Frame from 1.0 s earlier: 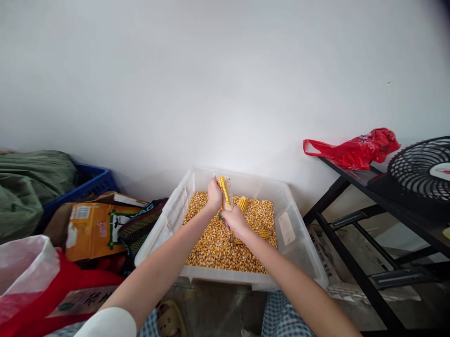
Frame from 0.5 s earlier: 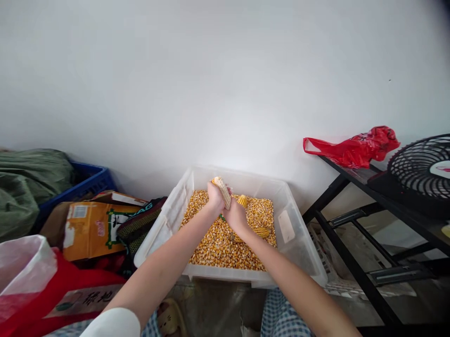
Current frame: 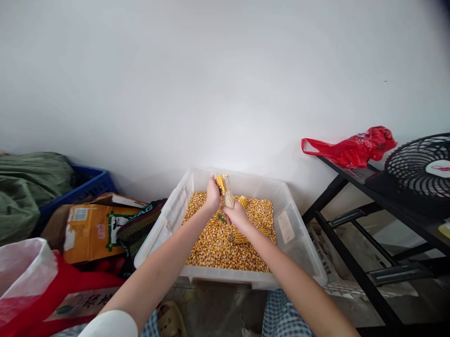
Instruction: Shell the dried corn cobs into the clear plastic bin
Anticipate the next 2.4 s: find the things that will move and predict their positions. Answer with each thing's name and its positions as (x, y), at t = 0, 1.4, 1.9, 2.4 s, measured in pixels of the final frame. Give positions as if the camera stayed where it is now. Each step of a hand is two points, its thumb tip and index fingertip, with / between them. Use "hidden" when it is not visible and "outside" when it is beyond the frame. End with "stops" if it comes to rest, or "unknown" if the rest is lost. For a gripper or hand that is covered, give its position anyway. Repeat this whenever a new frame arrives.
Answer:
right hand: (222, 208)/(224, 209) (215, 215)/(220, 215) (225, 207)/(228, 206) (218, 212)/(222, 213)

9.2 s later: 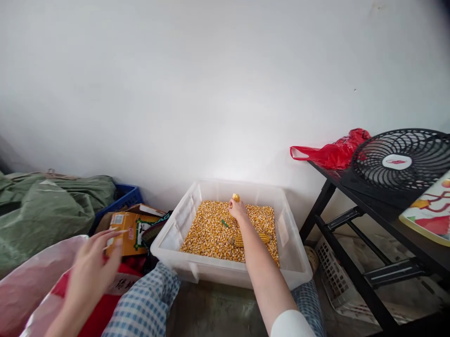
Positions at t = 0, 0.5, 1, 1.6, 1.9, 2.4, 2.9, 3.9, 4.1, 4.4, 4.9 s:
yellow corn cob: (236, 199) (222, 201) (211, 203) (207, 191) (208, 193) (213, 194) (212, 193) (212, 192) stops
green-handled screwdriver: (225, 224) (225, 224) (225, 224) (236, 199) (236, 194) (229, 199) (230, 200) (229, 202) stops
right hand: (230, 208)/(231, 206) (218, 203)/(218, 199) (225, 211)/(223, 213) (231, 203)/(232, 203) (234, 192)/(234, 193) (224, 197)/(224, 198) (224, 196)/(225, 200) (221, 199)/(222, 204) stops

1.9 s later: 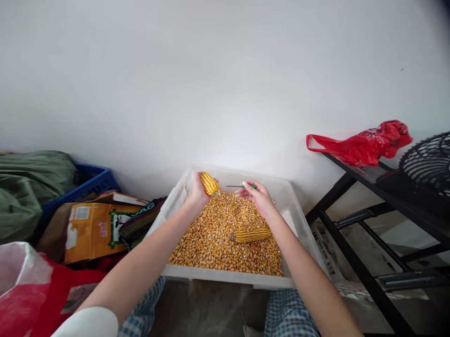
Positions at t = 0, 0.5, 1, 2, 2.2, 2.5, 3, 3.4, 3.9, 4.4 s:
yellow corn cob: (209, 183) (215, 185) (214, 184) (215, 183) (214, 184) (215, 184) (217, 180) (218, 177) (217, 183) (224, 184)
green-handled screwdriver: (245, 187) (238, 193) (239, 194) (238, 198) (237, 198) (236, 198) (235, 201) (237, 197) (237, 196) (230, 202)
left hand: (202, 172)/(208, 175) (215, 171)/(219, 176) (215, 171)/(218, 176) (217, 171)/(216, 173) stops
right hand: (245, 185)/(244, 186) (236, 193)/(233, 194) (236, 192)/(235, 195) (233, 196)/(232, 200) (232, 197)/(230, 200) (231, 198)/(229, 200) (230, 199)/(228, 202) (233, 194)/(231, 200) (234, 193)/(231, 198) (225, 202)/(228, 209)

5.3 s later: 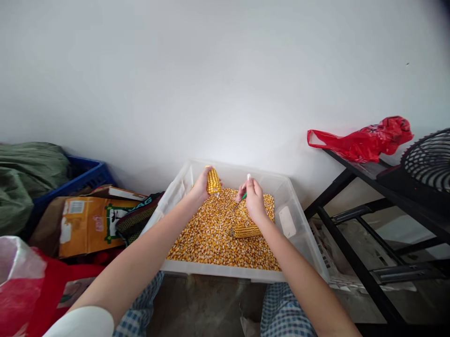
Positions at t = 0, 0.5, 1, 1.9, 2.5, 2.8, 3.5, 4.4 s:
green-handled screwdriver: (243, 198) (244, 198) (245, 199) (241, 187) (238, 189) (240, 189) (239, 189) (233, 193)
right hand: (246, 179)/(240, 187) (223, 191)/(219, 187) (242, 180)/(238, 175) (247, 180)/(242, 174) (244, 183)/(237, 179) (247, 183)/(241, 179) (244, 184)/(239, 179) (236, 190)/(230, 183)

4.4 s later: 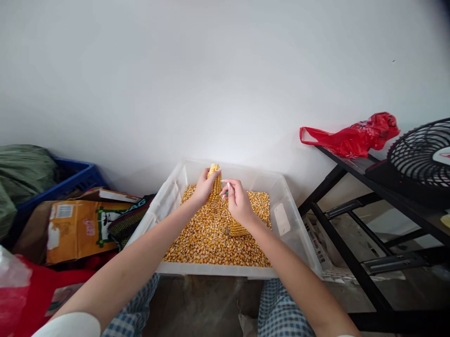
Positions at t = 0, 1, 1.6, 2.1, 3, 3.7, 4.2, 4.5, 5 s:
right hand: (229, 189)/(223, 182) (238, 181)/(233, 178) (229, 190)/(223, 183) (236, 180)/(232, 178) (232, 186)/(227, 181) (236, 184)/(231, 179) (236, 184)/(230, 180) (235, 182)/(229, 179) (239, 180)/(235, 178)

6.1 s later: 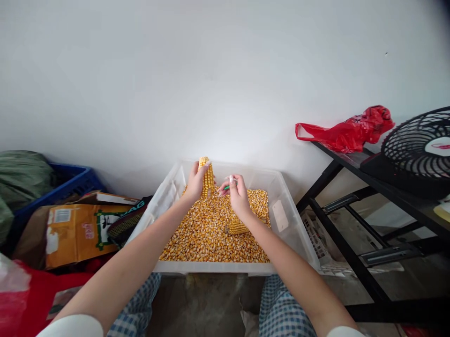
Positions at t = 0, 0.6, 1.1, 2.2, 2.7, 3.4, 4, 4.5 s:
left hand: (209, 165)/(209, 165) (207, 164)/(209, 166) (210, 165)/(210, 167) (222, 176)/(220, 168) (215, 168)/(216, 167) (221, 172)/(219, 169) (214, 167)/(215, 168) (214, 168)/(214, 167)

